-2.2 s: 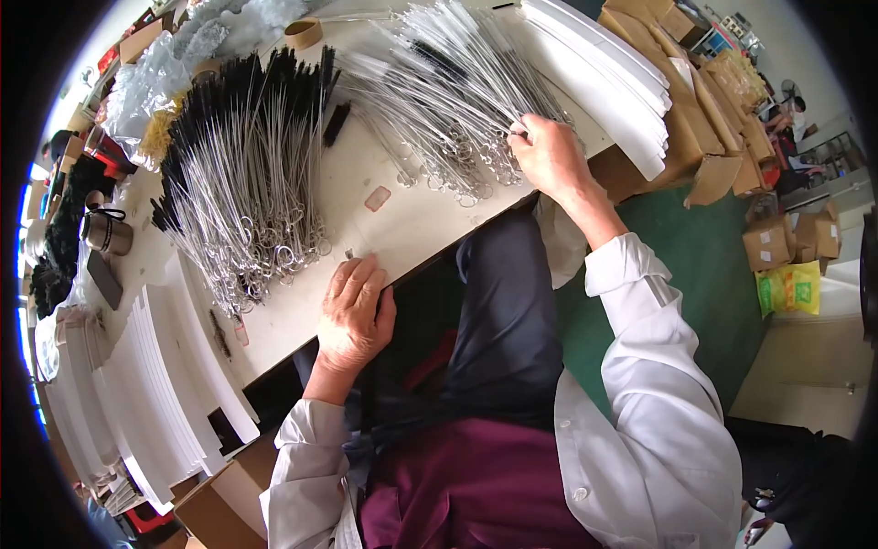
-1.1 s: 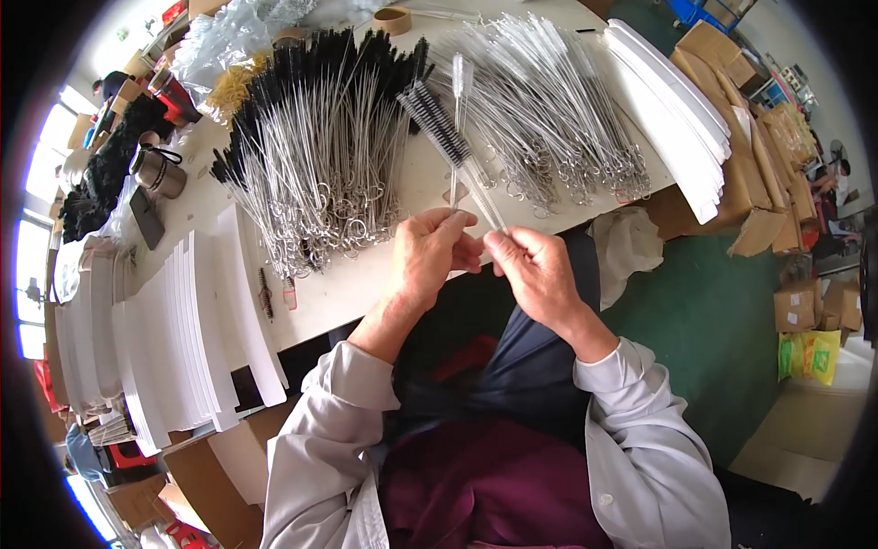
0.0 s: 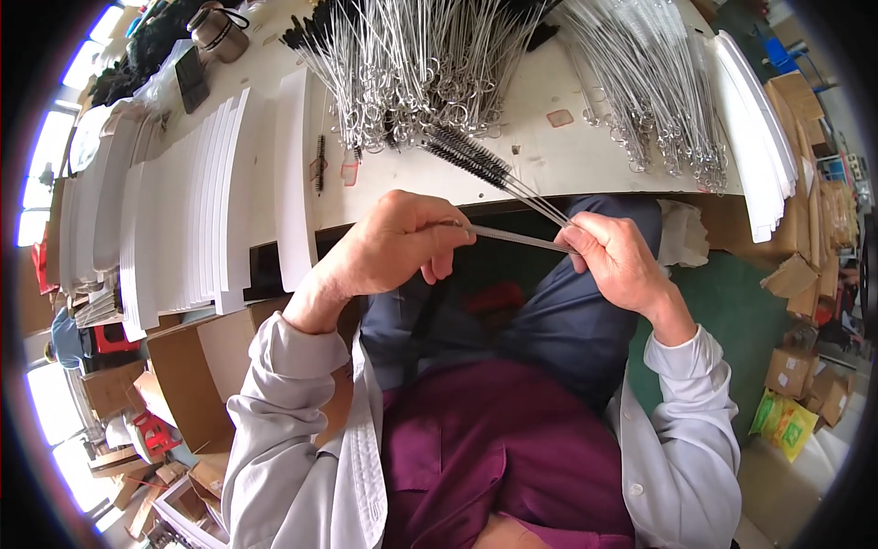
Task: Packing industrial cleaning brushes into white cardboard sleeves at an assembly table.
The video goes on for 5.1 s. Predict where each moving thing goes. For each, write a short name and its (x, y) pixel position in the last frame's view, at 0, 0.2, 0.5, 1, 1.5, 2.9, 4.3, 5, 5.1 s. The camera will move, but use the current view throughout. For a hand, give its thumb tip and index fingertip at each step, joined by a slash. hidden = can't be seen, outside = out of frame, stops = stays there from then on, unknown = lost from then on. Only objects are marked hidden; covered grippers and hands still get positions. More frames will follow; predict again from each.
bunch of black-bristled brushes: (510, 181) (509, 198) (510, 205) (509, 236) (504, 257) (485, 236) (431, 273) (456, 250) (463, 255)
bunch of white-bristled brushes: (528, 240) (522, 243) (515, 241) (505, 258) (496, 265) (483, 242) (430, 279) (452, 256) (460, 264)
long white cardboard sleeve: (292, 178) (292, 178) (292, 178) (292, 178) (292, 178) (292, 178) (272, 158) (318, 183) (305, 182)
left hand: (462, 234)/(467, 244) (449, 208)/(457, 227) (432, 185)/(444, 206) (416, 170)/(427, 190) (413, 169)/(429, 188) (464, 238)/(458, 245) (305, 170)/(322, 151) (369, 189)/(399, 187) (353, 182)/(385, 179)
right hand: (569, 227)/(566, 248) (561, 246)/(557, 265) (561, 259)/(554, 272) (553, 277)/(546, 284) (529, 292)/(509, 301) (519, 275)/(506, 253) (482, 303)/(466, 290) (460, 266)/(465, 265) (469, 279)/(473, 261)

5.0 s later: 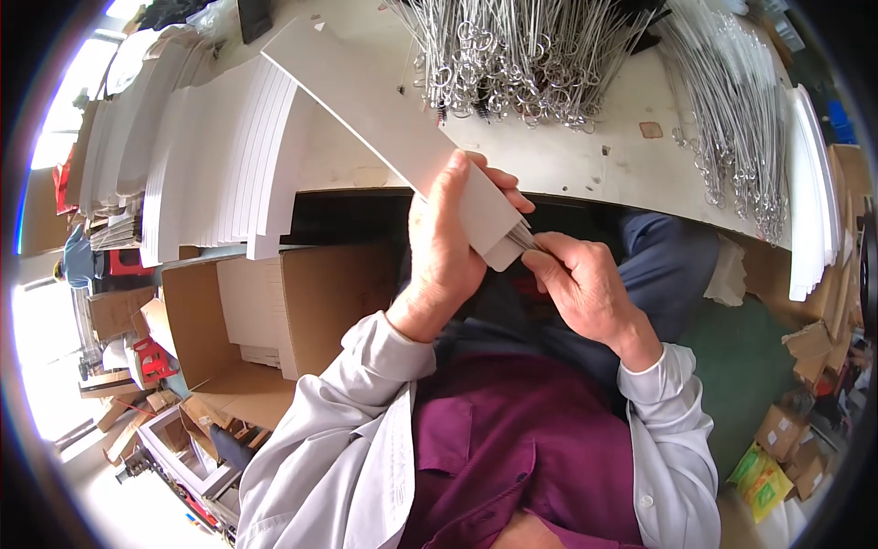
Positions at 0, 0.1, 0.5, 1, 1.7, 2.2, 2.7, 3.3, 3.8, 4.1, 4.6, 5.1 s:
bunch of black-bristled brushes: (527, 239) (533, 246) (559, 257) (541, 251) hidden hidden hidden hidden hidden hidden hidden hidden
bunch of white-bristled brushes: (521, 244) (527, 254) (553, 263) (545, 263) hidden hidden hidden hidden hidden hidden hidden hidden
long white cardboard sleeve: (395, 137) (380, 134) (421, 136) (403, 146) (425, 166) (446, 236) (465, 280) (507, 280) (514, 275) (522, 272) (518, 282) (523, 284)
left hand: (455, 156)/(484, 160) (438, 144)/(470, 148) (474, 156)/(505, 160) (437, 142)/(471, 146) (530, 213)/(547, 202) (523, 312)/(563, 229) (508, 297)/(525, 245) (516, 299)/(515, 244) (524, 304)/(524, 231) (529, 304)/(532, 230) (535, 302)/(533, 251) (534, 299)/(523, 247)
right hand: (529, 256)/(532, 257) (535, 272)/(540, 254) (536, 284)/(545, 250) (567, 286)/(556, 256) (563, 202)/(550, 227) (564, 228)/(564, 243) (550, 254)/(552, 245) (561, 248)/(560, 238) (559, 272)/(541, 262) (568, 264)/(557, 236) (544, 273)/(544, 261) (533, 269)/(536, 268)

